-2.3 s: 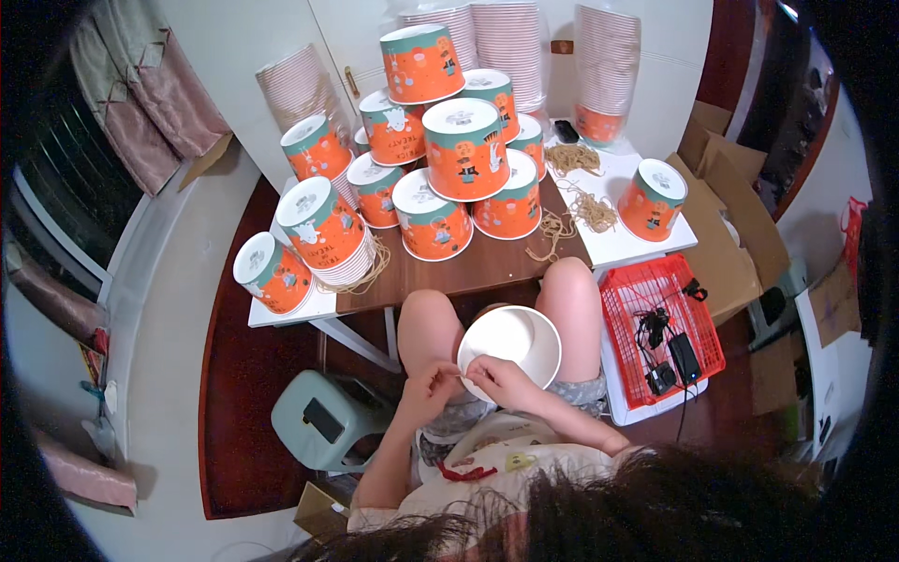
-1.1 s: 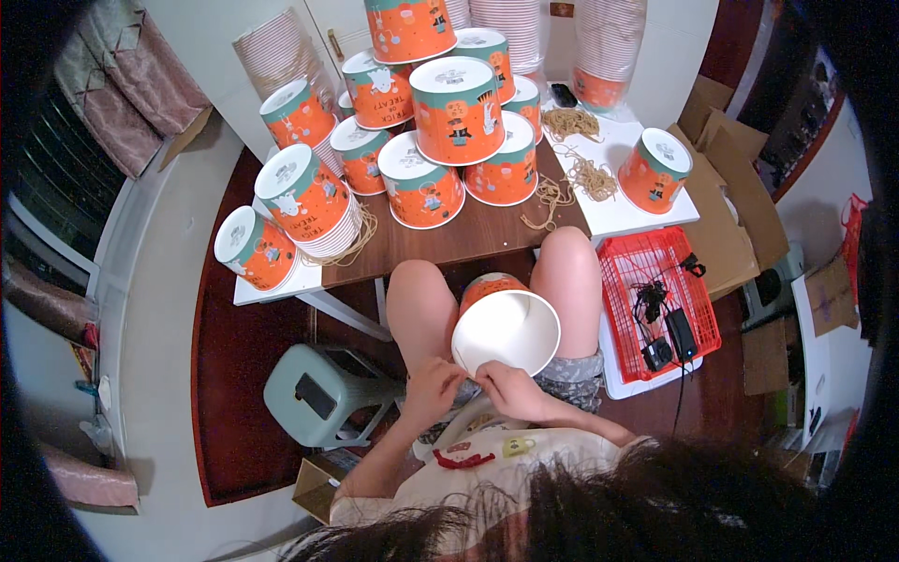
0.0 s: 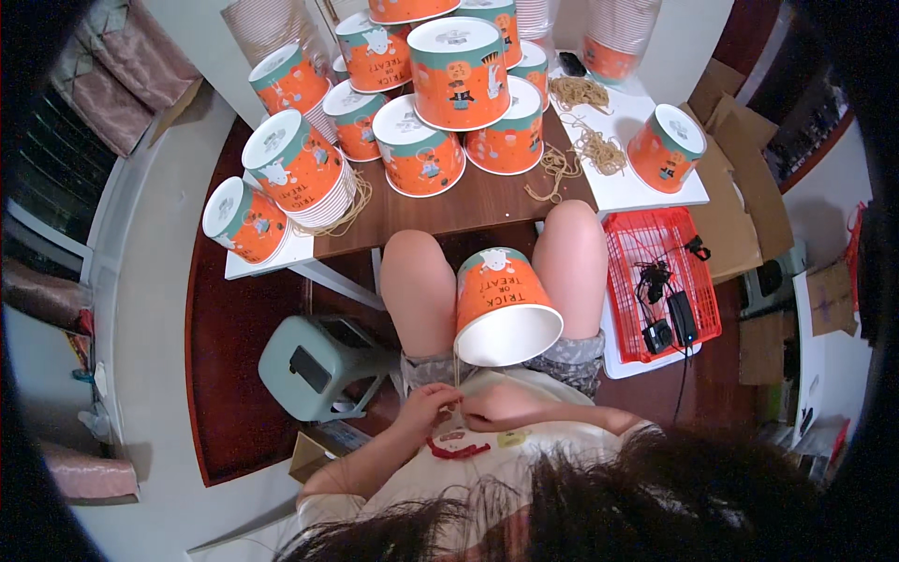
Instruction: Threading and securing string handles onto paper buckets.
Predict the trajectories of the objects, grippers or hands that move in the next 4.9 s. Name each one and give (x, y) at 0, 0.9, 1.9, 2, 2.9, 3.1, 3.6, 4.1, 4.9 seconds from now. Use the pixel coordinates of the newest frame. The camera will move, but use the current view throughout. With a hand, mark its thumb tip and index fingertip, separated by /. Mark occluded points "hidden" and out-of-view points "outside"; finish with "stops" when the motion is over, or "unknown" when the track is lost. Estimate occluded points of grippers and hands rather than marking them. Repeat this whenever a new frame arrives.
piece of twine: (457, 382) (461, 378) (565, 351) (561, 334) (512, 339) (509, 334) (507, 330) (512, 326) (474, 360)
left hand: (455, 390)/(459, 393) (455, 350)/(455, 357) (530, 295)/(533, 292) (536, 296)/(539, 292) (476, 384)/(475, 384) (465, 391)/(462, 384) (460, 370)/(455, 366) (450, 353)/(449, 345) (447, 354)/(445, 348)
right hand: (471, 418)/(474, 412) (486, 447)/(489, 435) (587, 411)/(569, 425) (578, 375)/(567, 401) (514, 359)/(511, 358) (496, 385)/(494, 367) (477, 358)/(476, 356) (472, 345)/(471, 340) (483, 365)/(474, 333)

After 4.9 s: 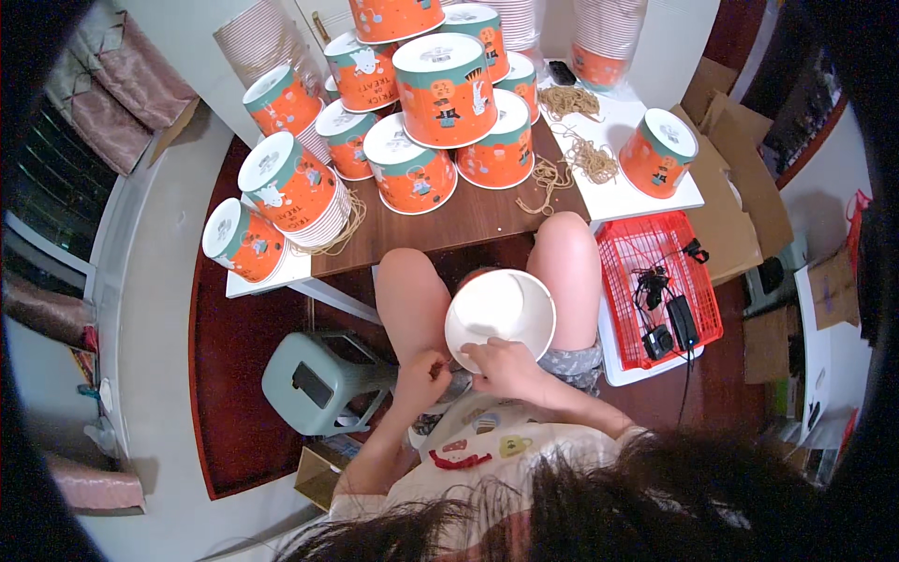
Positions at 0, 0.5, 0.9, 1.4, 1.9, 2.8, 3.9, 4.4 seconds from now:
piece of twine: (471, 374) (451, 360) (469, 347) (468, 334) (459, 336) (461, 347) stops
left hand: (444, 368)/(441, 362) (428, 369)/(429, 367) (431, 350)/(430, 350) (457, 329)/(458, 318) (455, 337)/(458, 339) (446, 336)/(448, 338) (452, 357)/(448, 354) (445, 350)/(444, 341)
right hand: (479, 379)/(469, 347) (476, 377)/(470, 346) (467, 358)/(461, 331) (463, 320)/(460, 313) (468, 322)/(460, 317) (465, 359)/(467, 353) (461, 346)/(467, 340) (459, 347)/(463, 343)

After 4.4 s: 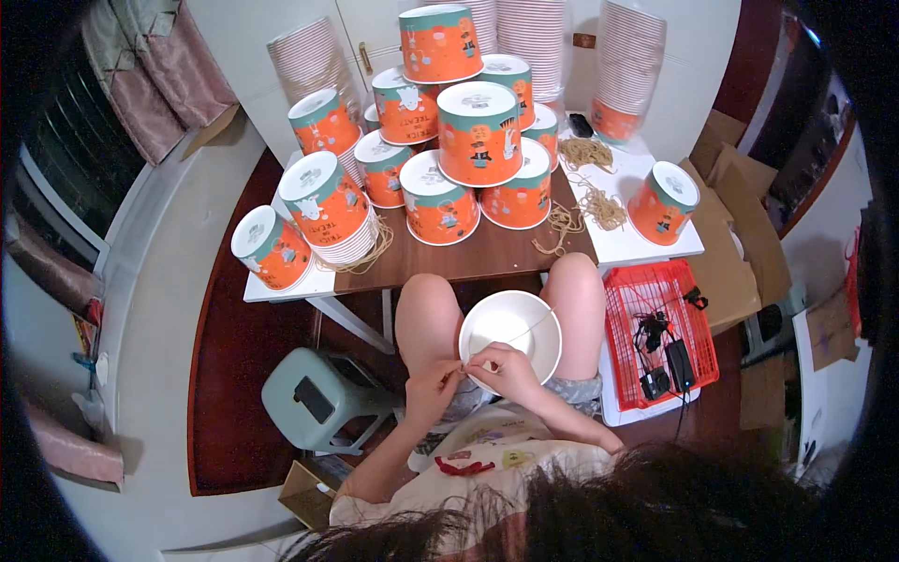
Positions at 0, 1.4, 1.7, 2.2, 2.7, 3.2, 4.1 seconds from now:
piece of twine: (468, 367) (471, 367) (476, 373) (470, 370) (469, 368) (464, 369) (490, 351)
left hand: (457, 371)/(457, 362) (465, 370)/(459, 356) (462, 369)/(458, 357) (466, 375)/(460, 355) (463, 369)/(458, 356) (448, 354)/(444, 352) (489, 368)/(487, 350)
right hand: (471, 369)/(475, 365) (479, 370)/(477, 363) (479, 375)/(475, 369) (480, 367)/(479, 365) (477, 366)/(477, 364) (485, 377)/(482, 373) (499, 356)/(489, 334)

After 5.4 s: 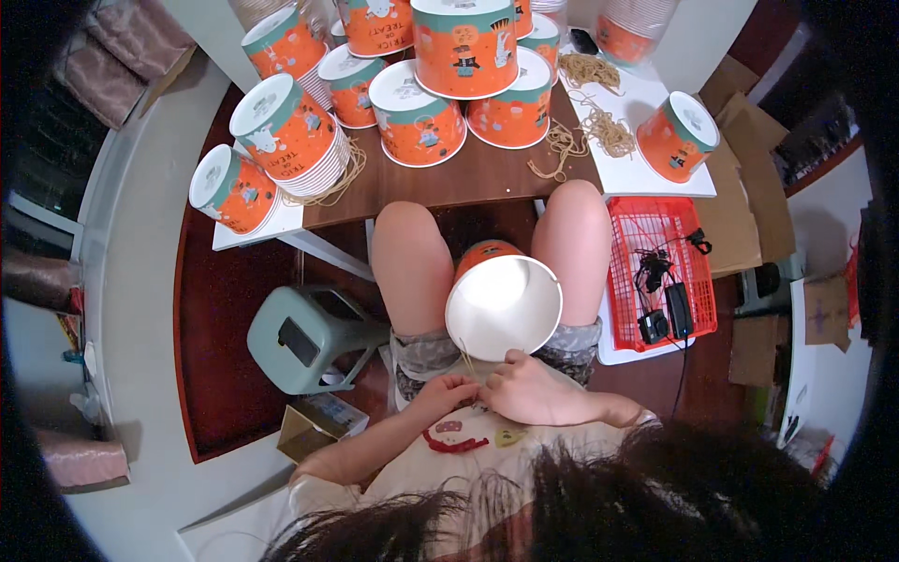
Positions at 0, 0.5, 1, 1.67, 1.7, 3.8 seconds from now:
orange paper bucket: (503, 302) (501, 301) (502, 304) (505, 305) (504, 306) (257, 122)
left hand: (476, 383)/(480, 389) (462, 363)/(459, 373) (458, 353)/(458, 363) (455, 320)/(446, 315) (455, 318)/(446, 314) (342, 124)/(323, 93)
right hand: (499, 400)/(503, 396) (490, 408)/(492, 405) (493, 429)/(500, 421) (496, 409)/(493, 398) (494, 406)/(490, 395) (479, 38)/(479, 22)

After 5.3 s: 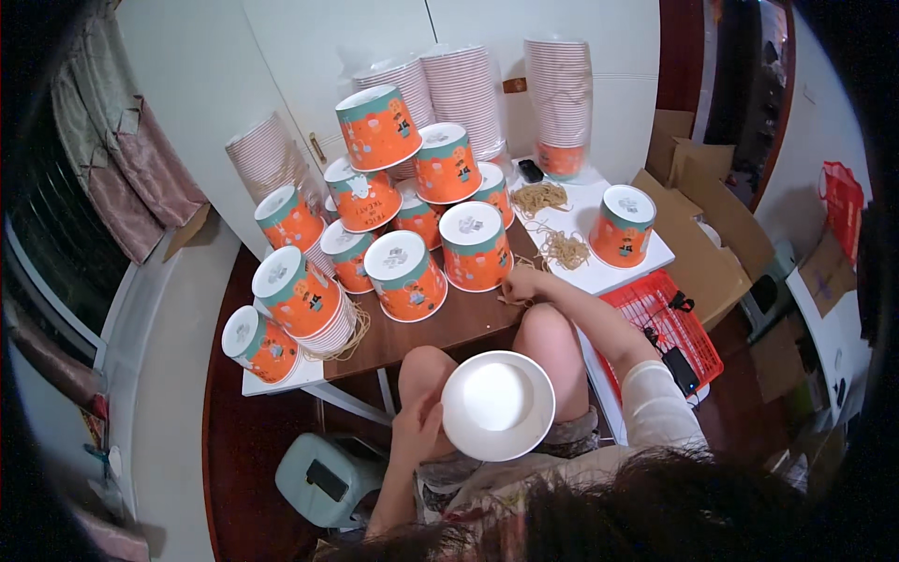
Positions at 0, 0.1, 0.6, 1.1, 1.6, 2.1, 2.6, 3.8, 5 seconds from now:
orange paper bucket: (497, 405) (497, 405) (497, 405) (497, 405) (497, 405) (493, 405) (496, 404) (504, 410) (511, 425)
piece of twine: hidden hidden (499, 194) (520, 152) (614, 81) (527, 394) (532, 396) (518, 377) (472, 432)
bunch of twine strings: (523, 281) (517, 287) (529, 247) (508, 273) (490, 296) (483, 298) stops
left hand: (436, 406)/(431, 393) (426, 396)/(422, 386) (493, 221)/(479, 204) (468, 268)/(465, 270) (448, 310)/(442, 301) (445, 429)/(434, 408) (456, 383)/(453, 371) (460, 413)/(451, 412) (470, 441)/(459, 438)
right hand: (509, 301)/(509, 298) (504, 286)/(507, 287) (495, 183)/(496, 185) (540, 112)/(536, 117) (616, 76)/(613, 83) (533, 398)/(533, 393) (534, 395)/(535, 392) (520, 379)/(523, 376) (477, 433)/(478, 428)

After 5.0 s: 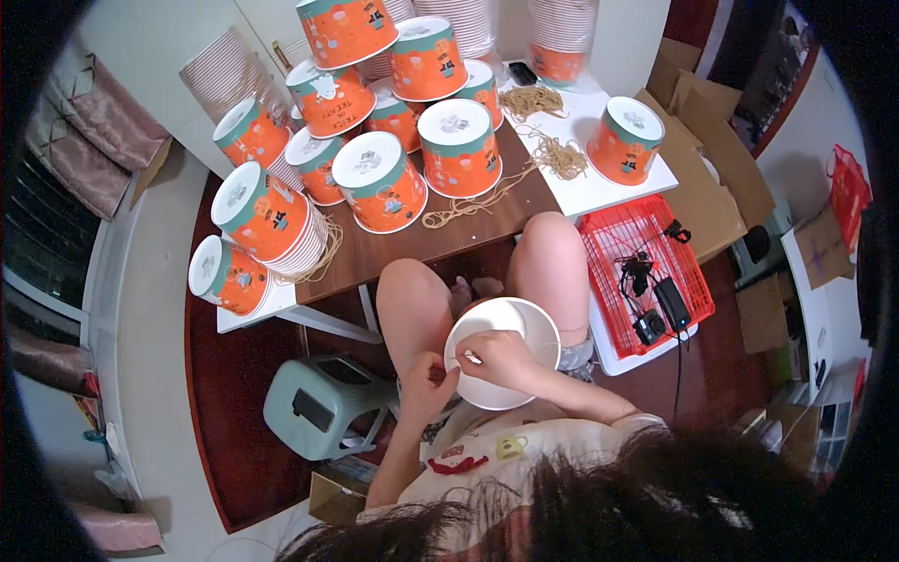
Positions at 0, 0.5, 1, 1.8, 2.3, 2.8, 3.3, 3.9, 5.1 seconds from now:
piece of twine: (458, 360) (455, 358) (455, 359) (452, 359) (446, 356) (431, 356) (467, 337) (452, 342) (442, 354)
left hand: (457, 369)/(444, 366) (456, 368)/(445, 364) (456, 368)/(446, 364) (455, 369)/(444, 364) (438, 361)/(440, 352) (404, 360)/(404, 356) (463, 348)/(464, 337) (442, 341)/(444, 338) (428, 359)/(423, 347)
right hand: (464, 360)/(465, 354) (460, 359)/(459, 352) (460, 356)/(457, 351) (458, 356)/(455, 352) (455, 357)/(455, 352) (479, 359)/(471, 340) (483, 335)/(471, 331) (471, 346)/(470, 341) (453, 356)/(450, 352)

